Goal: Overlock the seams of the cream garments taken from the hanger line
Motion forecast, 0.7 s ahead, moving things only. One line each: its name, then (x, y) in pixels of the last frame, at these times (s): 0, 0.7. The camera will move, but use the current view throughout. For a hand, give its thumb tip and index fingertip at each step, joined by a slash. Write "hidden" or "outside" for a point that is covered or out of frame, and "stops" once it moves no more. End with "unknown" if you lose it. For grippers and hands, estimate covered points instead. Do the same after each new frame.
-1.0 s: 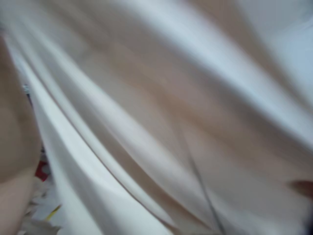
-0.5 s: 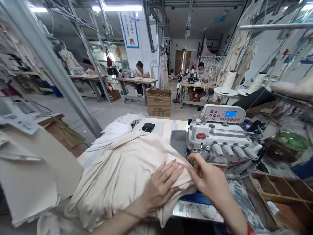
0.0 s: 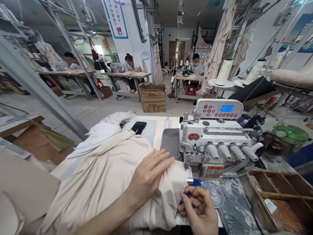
left hand: (166, 166)/(176, 162) (182, 174)/(180, 176)
right hand: (181, 192)/(185, 193) (167, 214)/(163, 204)

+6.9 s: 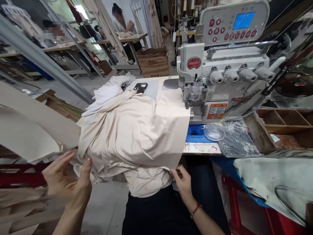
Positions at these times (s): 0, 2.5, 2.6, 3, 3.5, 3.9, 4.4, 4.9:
cream long-sleeved garment: (134, 137) (134, 129) (134, 129) (134, 129) (134, 129) (134, 129) (134, 129) (132, 128)
small white fabric label: hidden hidden (173, 143) (181, 146) (183, 136) (183, 136) (184, 138) (187, 105)
left hand: (95, 155)/(74, 153) (138, 125)/(148, 129) (166, 150)/(175, 148) (168, 142)/(176, 146) (174, 130)/(183, 143) (182, 137)/(185, 139) (184, 129)/(184, 144) (186, 101)/(186, 106)

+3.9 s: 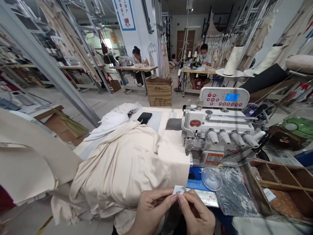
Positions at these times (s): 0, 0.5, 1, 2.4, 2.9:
small white fabric label: (179, 191) (179, 196) (185, 158) hidden hidden
left hand: (177, 196)/(180, 193) (180, 193)/(179, 202) (184, 155)/(184, 159) (135, 177)/(136, 177) (131, 173)/(127, 181)
right hand: (179, 196)/(175, 198) (180, 196)/(182, 196) (192, 168)/(190, 174) (170, 222)/(178, 215) (167, 234)/outside

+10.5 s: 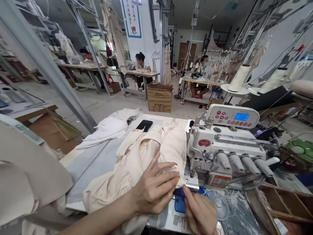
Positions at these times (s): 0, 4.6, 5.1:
cream long-sleeved garment: (139, 166) hidden (9, 191)

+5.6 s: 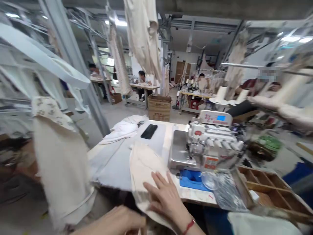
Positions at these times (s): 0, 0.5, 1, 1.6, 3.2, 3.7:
cream long-sleeved garment: (149, 186) (148, 175) (149, 168) (153, 179) (190, 176) (178, 174)
right hand: (148, 202)/(148, 183) (171, 177)/(166, 173) unknown

